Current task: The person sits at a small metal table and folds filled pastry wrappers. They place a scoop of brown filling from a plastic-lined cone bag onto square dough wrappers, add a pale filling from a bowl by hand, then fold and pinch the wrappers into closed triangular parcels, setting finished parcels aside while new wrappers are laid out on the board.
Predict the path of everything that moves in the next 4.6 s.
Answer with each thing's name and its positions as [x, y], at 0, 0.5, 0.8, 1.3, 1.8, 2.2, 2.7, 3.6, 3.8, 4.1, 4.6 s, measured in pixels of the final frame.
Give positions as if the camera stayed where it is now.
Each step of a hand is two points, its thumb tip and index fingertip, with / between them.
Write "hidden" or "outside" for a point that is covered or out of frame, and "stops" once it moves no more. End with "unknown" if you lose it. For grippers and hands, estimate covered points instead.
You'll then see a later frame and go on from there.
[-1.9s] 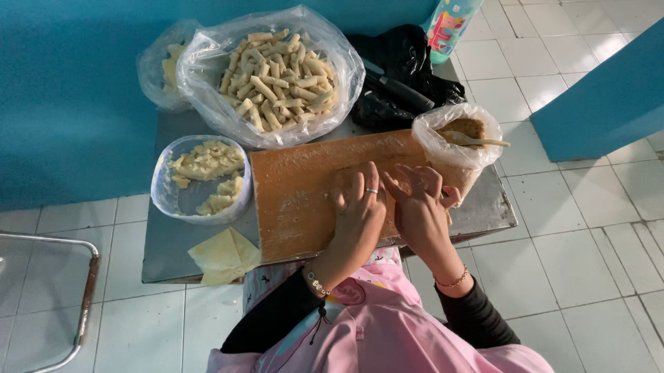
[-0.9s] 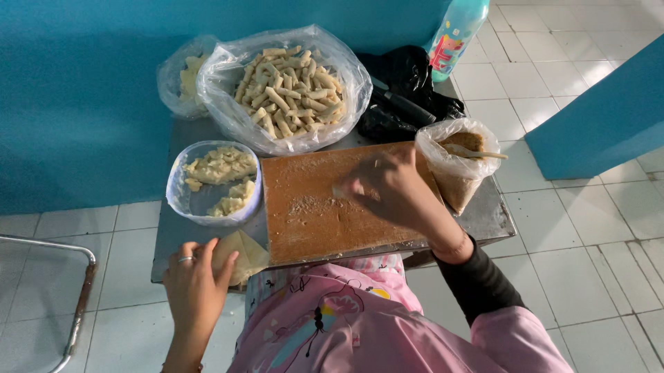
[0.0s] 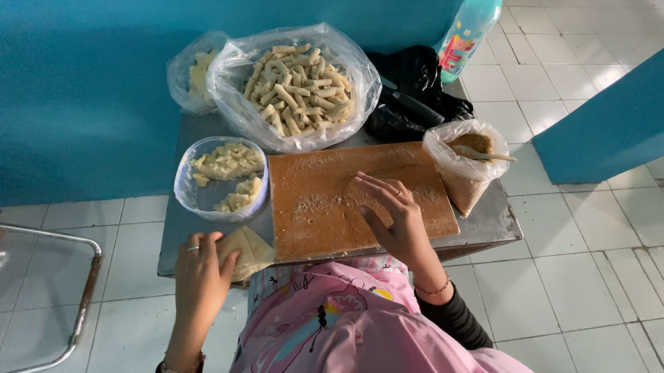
thin dough wrapper: hidden hidden hidden hidden hidden hidden hidden [353, 208] [357, 216] [357, 219] [469, 180]
thin dough wrapper: hidden [238, 248] [240, 237] [329, 224] [346, 219] [348, 226] [354, 227] [328, 211] [333, 220] [336, 222] [361, 239]
left hand: [234, 254]/[218, 239] [224, 260]/[227, 258] [238, 247]/[232, 244] [327, 230]/[315, 218] [346, 239]/[328, 215] [345, 236]/[342, 222] [353, 244]/[344, 232] [301, 224]/[294, 226] [306, 224]/[300, 220] [324, 226]/[301, 213] [365, 227]/[363, 221]
right hand: [361, 209]/[358, 180] [354, 217]/[347, 197] [343, 231]/[335, 214] [335, 252]/[347, 224] [349, 241]/[352, 231] [361, 249]/[356, 228] [354, 237]/[358, 231] [377, 211]/[376, 209] [375, 216]/[376, 211] [377, 215]/[378, 210] [495, 182]/[494, 183]

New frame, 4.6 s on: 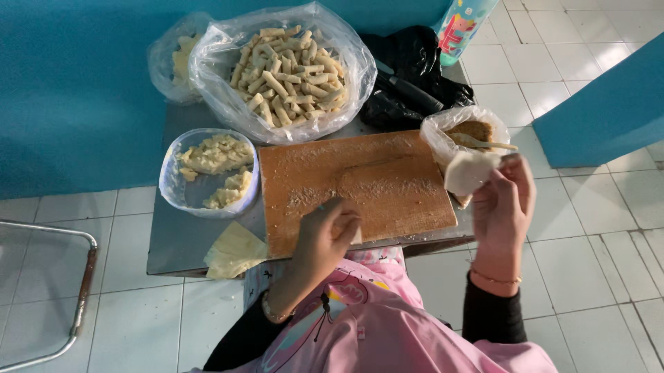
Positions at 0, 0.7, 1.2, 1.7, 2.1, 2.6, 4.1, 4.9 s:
thin dough wrapper: [469, 172] [423, 196] [424, 199] [426, 205] stops
thin dough wrapper: [355, 234] [379, 220] [393, 212] [377, 213] stops
thin dough wrapper: hidden hidden hidden hidden hidden [275, 237] [333, 212] [329, 218]
left hand: [360, 221]/[357, 215] [405, 203]/[405, 196] [375, 211]/[380, 199] [269, 232]/[249, 237] [245, 246]/[217, 231] [271, 237]/[261, 231] [333, 226]/[314, 195] [334, 231]/[322, 189]
right hand: [496, 173]/[495, 174] [417, 220]/[418, 210] [419, 222]/[417, 211] [435, 215]/[434, 205] [429, 217]/[430, 206] [380, 237]/[380, 230] [351, 230]/[350, 223] [346, 230]/[351, 211]

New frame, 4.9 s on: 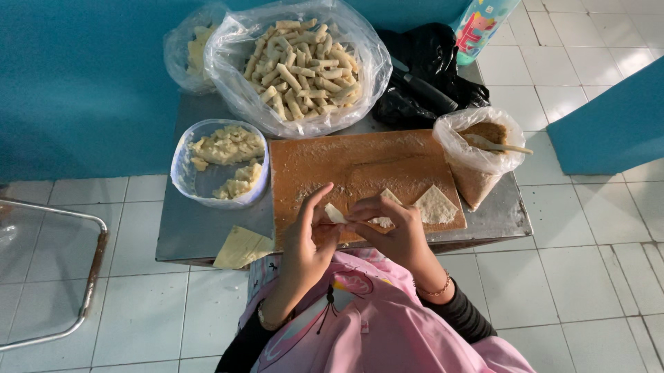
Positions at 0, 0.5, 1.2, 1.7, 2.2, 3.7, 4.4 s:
thin dough wrapper: hidden hidden hidden [350, 227] [346, 219] [358, 195] [339, 206]
thin dough wrapper: [335, 213] [338, 218] [334, 215] [338, 209] [329, 214] [311, 206] [292, 205]
left hand: [340, 226]/[330, 185] [343, 233]/[332, 184] [348, 230]/[334, 181] [336, 221]/[327, 194] [318, 221]/[314, 194] [294, 213]/[295, 194] [257, 229]/[237, 219]
right hand: [351, 226]/[357, 208] [352, 217]/[358, 200] [355, 223]/[359, 198] [357, 219]/[365, 197] [361, 212]/[377, 179] [359, 207]/[362, 173] [335, 236]/[337, 196]

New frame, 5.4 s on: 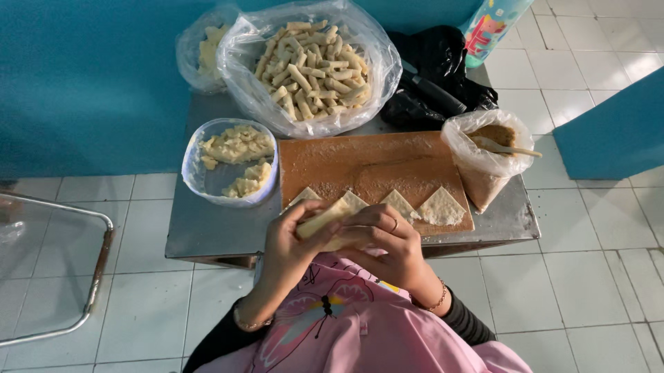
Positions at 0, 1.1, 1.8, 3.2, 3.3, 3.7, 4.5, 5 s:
stack of dough wrappers: [330, 223] [350, 207] [349, 212] [304, 222] [269, 223] [341, 244] [344, 240] [346, 245]
torn dough wrapper piece: hidden hidden hidden [379, 180] [387, 174] [353, 209] [356, 218] [358, 225]
left hand: [337, 226]/[331, 206] [346, 236]/[343, 203] [350, 241]/[351, 205] [303, 214]/[304, 197] [273, 215]/[275, 201] [343, 223]/[352, 218] [341, 232]/[349, 215] [347, 240]/[348, 217]
right hand: [339, 252]/[345, 234] [358, 236]/[358, 211] [361, 222]/[359, 212] [398, 186]/[386, 175] [400, 184]/[388, 168] [378, 213]/[374, 211] [367, 223]/[356, 200] [376, 210]/[373, 203]

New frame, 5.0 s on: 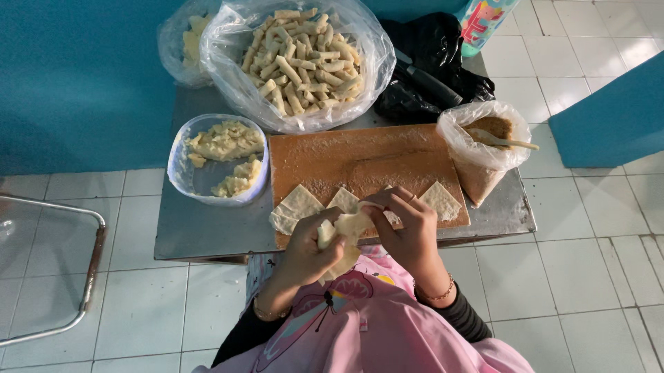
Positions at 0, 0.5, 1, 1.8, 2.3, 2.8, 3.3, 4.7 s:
stack of dough wrappers: [341, 243] [342, 259] [318, 238] [200, 202] [296, 205] [325, 215] [327, 215] [342, 228]
torn dough wrapper piece: [354, 222] [367, 213] [386, 205] hidden hidden hidden hidden hidden
left hand: [342, 237]/[343, 213] [345, 254]/[347, 251] [332, 221]/[328, 216] [140, 198]/[168, 165] [261, 202]/[272, 160] [312, 223]/[310, 167] [329, 237]/[309, 165] [341, 240]/[335, 223]
right hand: [371, 206]/[368, 200] [384, 198]/[382, 186] [389, 200]/[387, 193] unknown

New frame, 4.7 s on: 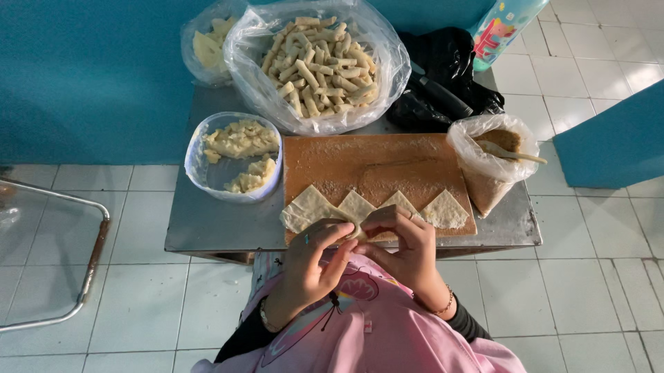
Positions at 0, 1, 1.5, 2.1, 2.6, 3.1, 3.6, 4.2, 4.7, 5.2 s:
stack of dough wrappers: [351, 230] [341, 219] [341, 222] [357, 236] [351, 222] [340, 239] [282, 237] [313, 229] [354, 232] hidden
thin dough wrapper: hidden hidden hidden hidden hidden [381, 226] [435, 193] [430, 177] [426, 164] [426, 164]
left hand: [349, 242]/[345, 224] [359, 247]/[358, 232] [363, 248]/[359, 235] [353, 247]/[349, 237] [355, 244]/[352, 236] [319, 243]/[294, 235] [263, 243]/[242, 235] [306, 227]/[290, 222] [343, 231]/[345, 223] [348, 240]/[361, 224]
right hand: [356, 247]/[365, 226] [363, 263]/[364, 234] [364, 254]/[366, 240] [383, 236]/[382, 233] [365, 231]/[376, 210] [395, 216]/[397, 206] [429, 202]/[430, 199] [458, 145]/[457, 145] [362, 238]/[367, 217] [365, 235]/[368, 220]

